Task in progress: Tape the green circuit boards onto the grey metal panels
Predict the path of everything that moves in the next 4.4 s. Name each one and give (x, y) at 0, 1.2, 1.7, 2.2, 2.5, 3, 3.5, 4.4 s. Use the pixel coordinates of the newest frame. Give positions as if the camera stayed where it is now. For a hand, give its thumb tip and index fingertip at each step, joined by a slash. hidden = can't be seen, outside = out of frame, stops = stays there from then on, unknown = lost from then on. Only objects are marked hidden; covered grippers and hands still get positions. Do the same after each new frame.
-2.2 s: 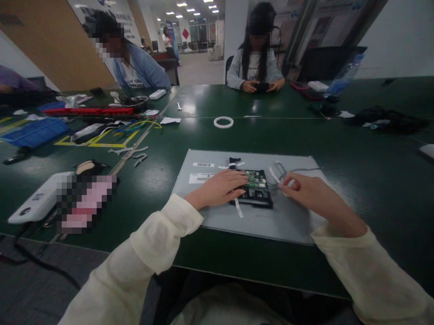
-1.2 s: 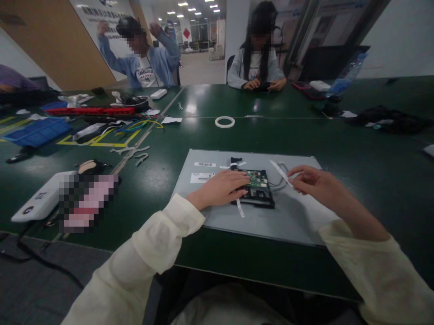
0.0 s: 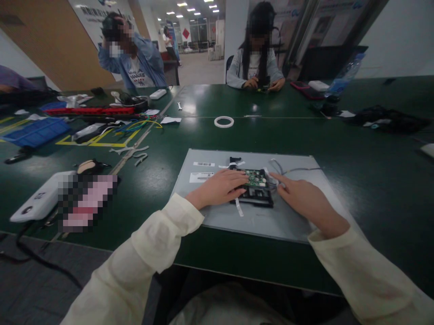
white tape strip: (235, 163) (235, 163) (235, 163) (235, 163) (235, 163) (235, 163) (235, 163) (222, 166)
left hand: (245, 191)/(251, 183) (245, 191)/(250, 182) (245, 191)/(250, 182) (245, 191)/(251, 183) (245, 191)/(250, 182) (244, 191)/(251, 183) (244, 190)/(251, 183) (224, 164)/(229, 160)
right hand: (280, 185)/(271, 174) (275, 193)/(273, 181) (281, 186)/(277, 178) (281, 185)/(277, 185) (281, 184)/(278, 183) (279, 186)/(274, 182) (280, 189)/(270, 180) (250, 233)/(235, 209)

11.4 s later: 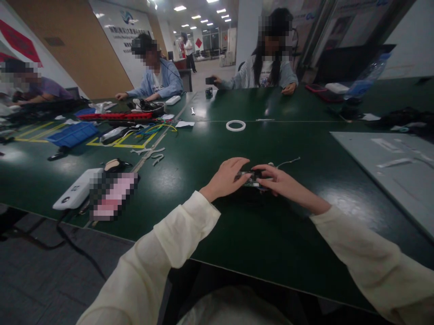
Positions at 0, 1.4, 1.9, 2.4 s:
left hand: (249, 175)/(251, 163) (249, 187)/(254, 173) stops

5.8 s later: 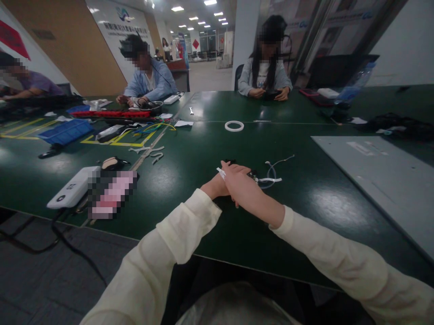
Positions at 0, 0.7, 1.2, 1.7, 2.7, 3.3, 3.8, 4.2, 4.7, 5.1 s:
grey metal panel: (387, 179) (387, 179) (396, 184) (387, 186) (360, 190) (360, 190) (360, 190) (355, 191) (315, 190) (288, 188)
green circuit board in black bracket: (250, 175) (248, 182) (248, 182) (248, 181) (236, 157) (237, 167) (233, 166) (233, 165) (232, 163) (245, 167)
white tape strip: (269, 180) (269, 180) (269, 180) (269, 180) (264, 179) (263, 180) (269, 165) (266, 170) (244, 207) (234, 224)
white tape strip: (221, 173) (227, 186) (223, 188) (223, 187) (201, 170) (207, 178) (204, 178) (202, 177) (200, 175) (213, 175)
white tape strip: (224, 172) (232, 183) (229, 185) (228, 185) (207, 165) (213, 174) (209, 174) (208, 173) (206, 171) (219, 171)
left hand: (244, 189)/(250, 173) (250, 187)/(251, 172) (250, 202)/(253, 170) (246, 204)/(253, 170) (237, 181)/(241, 139) (238, 191)/(244, 155) (234, 189)/(238, 154) (233, 188)/(235, 152) (231, 185)/(234, 148) (244, 188)/(250, 151)
right hand: (219, 182)/(217, 164) (295, 154)/(298, 142) (316, 163)/(323, 155) (312, 163)/(315, 155) (280, 176)/(271, 174) (270, 177)/(270, 185) (278, 172)/(272, 171) (278, 175)/(273, 176) (261, 207)/(257, 213) (253, 221)/(249, 228)

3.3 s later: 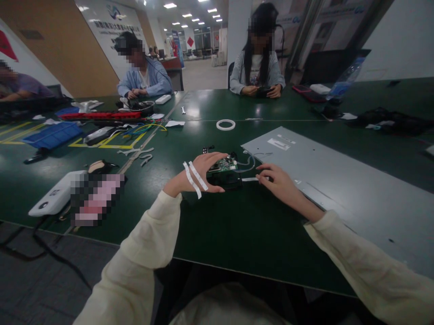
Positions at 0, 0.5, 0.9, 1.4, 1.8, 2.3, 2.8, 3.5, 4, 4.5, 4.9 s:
grey metal panel: (346, 188) (346, 188) (341, 189) (301, 189) (275, 187) (263, 186) stops
green circuit board in black bracket: (223, 168) (219, 167) (219, 165) (219, 164) (232, 167) (256, 179) (252, 180) (248, 177) stops
white tape strip: (252, 180) (258, 164) (255, 170) (231, 208) (219, 226) (214, 242) (214, 240) (213, 238) (208, 236) (208, 236) (206, 233)
white tape strip: (192, 181) (189, 180) (188, 179) (185, 178) (198, 177) (225, 180) (227, 183) (207, 178) (205, 180) (211, 189) (211, 187)
white tape strip: (198, 176) (195, 176) (193, 175) (191, 173) (204, 172) (231, 178) (233, 181) (212, 174) (211, 177) (216, 185) (217, 185)
left hand: (224, 193)/(230, 156) (220, 191)/(224, 154) (219, 189)/(222, 152) (217, 187)/(220, 149) (230, 189)/(236, 152) (253, 198)/(262, 163) (250, 199)/(259, 166) (234, 177)/(233, 154) (231, 183)/(231, 159) (237, 202)/(244, 165) (238, 200)/(242, 165)
right hand: (258, 177)/(259, 184) (266, 172)/(261, 170) (266, 175)/(262, 175) (247, 209)/(243, 214) (237, 223)/(234, 230) (232, 237)/(225, 242) (232, 235)/(226, 241) (232, 234)/(225, 239) (229, 234)/(222, 238) (230, 236)/(223, 238) (230, 238)/(222, 236)

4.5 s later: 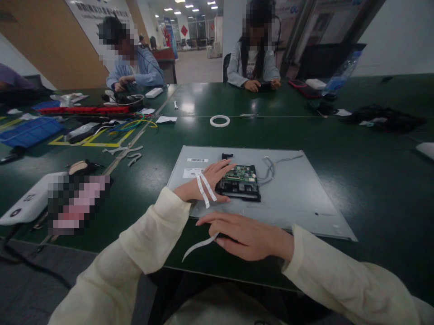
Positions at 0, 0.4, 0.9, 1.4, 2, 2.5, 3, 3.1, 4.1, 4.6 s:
white tape strip: (197, 245) (196, 241) (225, 201) (227, 179) (248, 159) (246, 163) (240, 174) (240, 178) (250, 182) (253, 191)
white tape strip: (203, 190) (203, 189) (204, 190) (204, 189) (204, 192) (204, 195) (203, 193) (203, 193) (203, 193) (212, 207)
white tape strip: (208, 187) (209, 186) (209, 185) (209, 186) (209, 187) (209, 189) (207, 188) (207, 189) (207, 189) (217, 202)
left hand: (230, 204)/(237, 166) (230, 202)/(236, 165) (229, 199)/(235, 166) (228, 199)/(235, 166) (232, 202)/(236, 166) (236, 197)/(239, 168) (225, 175)/(235, 160) (225, 176)/(237, 163) (221, 175)/(233, 162) (240, 193)/(250, 184)
right hand: (220, 244)/(213, 246) (220, 247)/(212, 244) (230, 210)/(221, 208) (234, 195)/(229, 196) (252, 174)/(248, 174) (254, 174)/(250, 178) (248, 180)/(246, 187) (249, 180)/(245, 188) (258, 174)/(270, 188) (261, 188)/(270, 196)

